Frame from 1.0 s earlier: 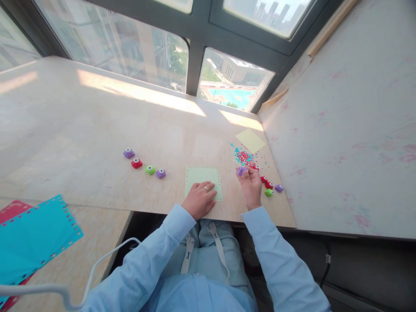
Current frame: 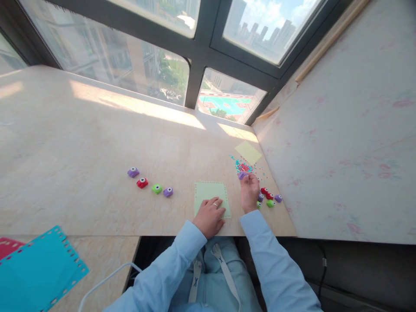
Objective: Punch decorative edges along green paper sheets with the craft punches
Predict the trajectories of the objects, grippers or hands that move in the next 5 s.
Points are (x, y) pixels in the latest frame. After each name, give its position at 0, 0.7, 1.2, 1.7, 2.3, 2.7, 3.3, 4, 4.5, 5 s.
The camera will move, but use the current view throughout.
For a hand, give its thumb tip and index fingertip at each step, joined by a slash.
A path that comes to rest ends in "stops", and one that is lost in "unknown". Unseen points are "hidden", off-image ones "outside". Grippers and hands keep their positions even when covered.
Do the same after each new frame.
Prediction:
purple craft punch: (242, 176) (217, 203) (187, 199) (191, 199) stops
left hand: (224, 221)/(225, 213) (219, 209)/(219, 198) (190, 202)/(187, 196) (195, 208)/(194, 200) (209, 219)/(209, 213) (209, 219)/(209, 213) (208, 219)/(210, 214) (191, 202)/(192, 195) stops
right hand: (245, 176)/(242, 174) (219, 201)/(220, 199) (229, 211)/(228, 203) (236, 207)/(235, 197) (238, 202)/(234, 198) (237, 206)/(235, 199) (229, 197)/(225, 202) (226, 197)/(221, 195) stops

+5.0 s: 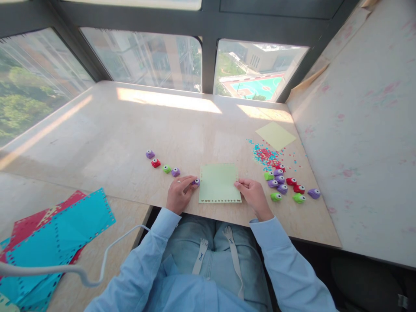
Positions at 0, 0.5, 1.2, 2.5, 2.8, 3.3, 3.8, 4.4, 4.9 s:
right hand: (234, 183)/(232, 181) (234, 183)/(233, 181) (234, 184)/(232, 181) (231, 183)/(229, 182) (230, 184)/(232, 176) (214, 192)/(210, 185) (214, 192)/(210, 185) (214, 192)/(210, 184) (233, 183)/(227, 178)

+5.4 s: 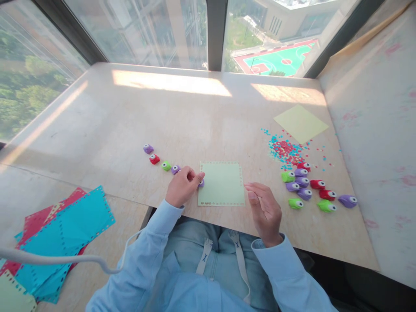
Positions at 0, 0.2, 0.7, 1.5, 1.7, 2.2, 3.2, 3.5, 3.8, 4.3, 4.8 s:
purple craft punch: (201, 182) (201, 183) (201, 183) (201, 180) (201, 181) (199, 179) (199, 191) (177, 183) (167, 179) stops
green craft punch: (295, 204) (295, 204) (295, 204) (295, 204) (295, 204) (295, 204) (295, 204) (295, 204) (295, 204) (295, 204) (284, 200)
left hand: (202, 173)/(194, 180) (203, 174)/(194, 180) (200, 176)/(198, 177) (201, 170)/(197, 173) (204, 175)/(199, 176) (203, 186)/(200, 177) (200, 196)/(200, 188) (179, 187)/(178, 180) (168, 182)/(165, 172) (247, 205)/(250, 191) (248, 202)/(249, 193)
right hand: (252, 195)/(245, 189) (252, 196)/(247, 190) (251, 194)/(245, 190) (236, 198)/(230, 194) (237, 198)/(231, 193) (245, 201)/(238, 194) (253, 204)/(247, 193) (254, 203)/(249, 194) (267, 204)/(264, 195) (284, 216)/(288, 206) (285, 205)/(284, 197)

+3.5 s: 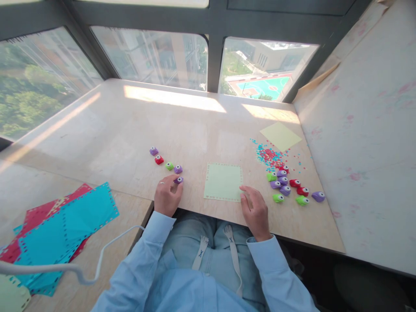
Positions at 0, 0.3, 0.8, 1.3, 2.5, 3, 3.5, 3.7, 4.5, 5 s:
purple craft punch: (179, 180) (170, 176) stops
green craft punch: (278, 198) (278, 198) (278, 198) (269, 195) (246, 184) (243, 185) stops
left hand: (181, 183)/(180, 177) (171, 178)/(169, 170) (238, 198)/(241, 186) (240, 198)/(240, 190) (241, 198)/(241, 189) stops
right hand: (245, 196)/(240, 188) (255, 196)/(252, 188) (268, 205)/(271, 197) (270, 198)/(269, 193) (248, 187)/(245, 178) (244, 187)/(242, 181) (247, 187)/(243, 183) (248, 188)/(243, 184) (248, 188)/(248, 183) (245, 181)/(250, 182)

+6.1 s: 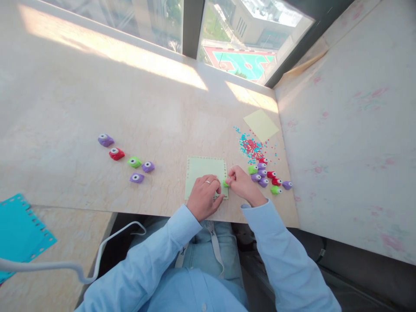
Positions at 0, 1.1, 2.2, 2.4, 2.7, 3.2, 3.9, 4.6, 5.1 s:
green craft punch: (226, 183) (245, 175) (257, 167) (255, 170) (253, 176) (210, 201) (176, 185) (184, 187) (185, 185)
left hand: (222, 195)/(220, 194) (220, 193)/(220, 191) (218, 193)/(221, 192) (219, 195)/(221, 195) (220, 198)/(225, 191) (210, 205)/(208, 199) (178, 189)/(179, 179) (183, 189)/(187, 181) (183, 188)/(187, 180)
right hand: (228, 180)/(229, 177) (243, 178)/(243, 175) (261, 166)/(256, 164) unknown

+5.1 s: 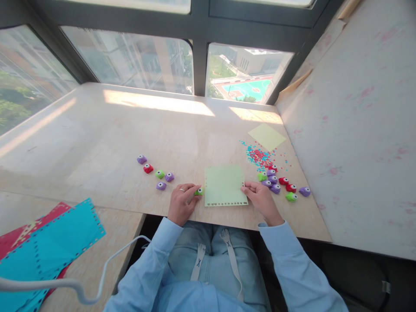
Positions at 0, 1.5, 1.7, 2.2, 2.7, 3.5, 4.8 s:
right hand: (240, 187)/(238, 184) (240, 189)/(236, 185) (240, 189)/(236, 185) (240, 189)/(236, 185) (240, 188)/(235, 185) (239, 188)/(240, 184) (224, 202)/(219, 194)

